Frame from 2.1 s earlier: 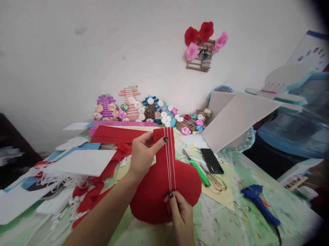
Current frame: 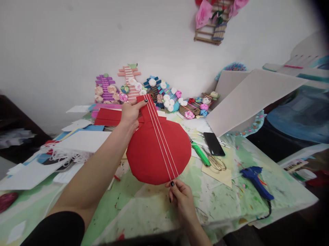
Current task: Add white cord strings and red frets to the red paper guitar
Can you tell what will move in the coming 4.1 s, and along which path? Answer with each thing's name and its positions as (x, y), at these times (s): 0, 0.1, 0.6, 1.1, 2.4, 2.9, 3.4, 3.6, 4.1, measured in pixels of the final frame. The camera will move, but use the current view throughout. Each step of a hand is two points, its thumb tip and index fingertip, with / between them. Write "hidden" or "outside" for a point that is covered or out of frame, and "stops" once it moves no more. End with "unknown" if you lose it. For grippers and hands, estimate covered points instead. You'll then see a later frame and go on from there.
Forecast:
red paper guitar with white strings: (158, 148) (158, 147) (158, 148) (159, 149) (173, 149) (176, 155) stops
left hand: (148, 101)/(147, 99) (148, 102)/(147, 100) (145, 105)/(143, 103) (147, 107)/(145, 105) (147, 132)/(150, 133) (172, 178)/(172, 185) (180, 177)/(178, 187) (181, 179)/(179, 185) (178, 177)/(178, 179)
right hand: (171, 180)/(168, 187) (171, 180)/(168, 187) (173, 180)/(171, 187) (172, 181)/(171, 185) (180, 177)/(182, 186) (179, 176)/(181, 185) (180, 179)/(180, 189) (181, 181)/(180, 190) (181, 186)/(177, 189)

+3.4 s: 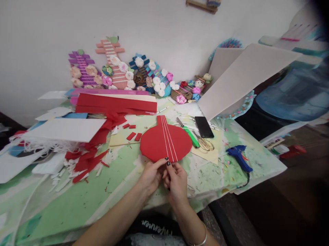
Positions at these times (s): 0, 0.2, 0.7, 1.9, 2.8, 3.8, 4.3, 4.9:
red paper guitar with white strings: (166, 141) (166, 142) (165, 141) (163, 134) (161, 102) (162, 94) (162, 97) (164, 97)
blue hot glue gun: (239, 156) (239, 156) (239, 156) (239, 156) (239, 156) (240, 154) (240, 154) (276, 96)
left hand: (169, 158)/(167, 167) (170, 160)/(168, 166) (167, 159)/(167, 161) (165, 151)/(162, 149) (158, 76)/(149, 61) (157, 71)/(157, 60) (154, 70)/(162, 61) (156, 73)/(165, 67)
right hand: (168, 161)/(169, 169) (169, 162)/(169, 170) (169, 167)/(167, 170) (173, 148)/(169, 144) (173, 85)/(169, 82) unknown

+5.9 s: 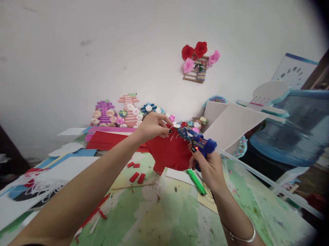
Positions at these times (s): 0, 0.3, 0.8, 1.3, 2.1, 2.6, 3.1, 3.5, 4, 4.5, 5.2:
blue hot glue gun: (198, 143) (198, 143) (198, 143) (198, 143) (199, 143) (199, 145) (199, 145) (197, 145) (196, 146) (201, 149) (247, 200)
right hand: (194, 150)/(193, 163) (194, 150)/(194, 164) (194, 150)/(193, 166) (193, 150)/(192, 165) (195, 150)/(192, 167) (195, 152)/(195, 167) (193, 153)/(195, 166) (193, 153)/(194, 162) (193, 153)/(194, 160) (195, 155)/(194, 154) (246, 201)/(250, 205)

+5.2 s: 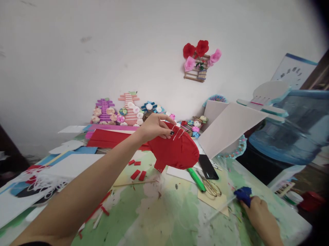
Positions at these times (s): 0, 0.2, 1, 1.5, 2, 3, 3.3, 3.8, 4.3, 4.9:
blue hot glue gun: (245, 196) (241, 196) (246, 203) stops
left hand: (171, 133)/(175, 126) (171, 133)/(174, 126) (167, 132)/(167, 131) (168, 131)/(169, 132) (169, 131)/(170, 132) (167, 131)/(168, 132) (166, 134)/(168, 132) (164, 134)/(168, 134) (165, 135)/(168, 135) (167, 140)/(170, 135)
right hand: (244, 197)/(247, 201) (240, 194)/(241, 196) (191, 151)/(189, 144) (190, 151)/(187, 144) (190, 152)/(187, 143) (190, 152)/(188, 145) (190, 152)/(188, 145) (189, 152)/(188, 145) stops

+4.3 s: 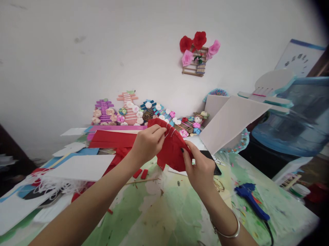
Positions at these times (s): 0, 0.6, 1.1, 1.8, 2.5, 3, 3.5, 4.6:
red paper guitar with white strings: (171, 147) (172, 147) (171, 147) (170, 149) (165, 148) (160, 168) (154, 161) (146, 158)
left hand: (163, 133)/(166, 133) (165, 138)/(169, 132) (164, 139)/(168, 137) (163, 126)/(170, 127) (149, 122)/(155, 122) (131, 142)/(140, 147) (135, 164)/(135, 157) (129, 168)/(128, 160)
right hand: (187, 151)/(184, 142) (187, 152)/(185, 143) (190, 152)/(186, 142) (189, 154)/(184, 144) (188, 155)/(185, 149) (183, 190)/(174, 185) (186, 183)/(172, 178) (155, 180)/(172, 158)

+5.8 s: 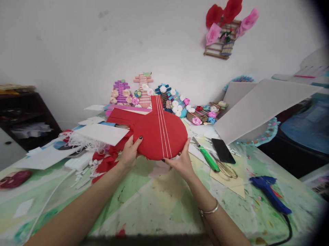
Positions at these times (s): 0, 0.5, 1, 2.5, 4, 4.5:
red paper guitar with white strings: (160, 133) (159, 132) (160, 131) (173, 162) (173, 162) (170, 158)
blue hot glue gun: (268, 191) (268, 191) (268, 191) (268, 191) (272, 175) (203, 164)
left hand: (143, 137)/(142, 131) (143, 137)/(142, 131) (144, 136)/(142, 129) (150, 149)/(150, 156) (165, 165)/(162, 172) (166, 168)/(165, 168)
right hand: (163, 157)/(192, 136) (163, 157)/(192, 137) (165, 157)/(189, 136) (205, 141)/(202, 138) (246, 177)/(248, 173) (194, 171)/(196, 169)

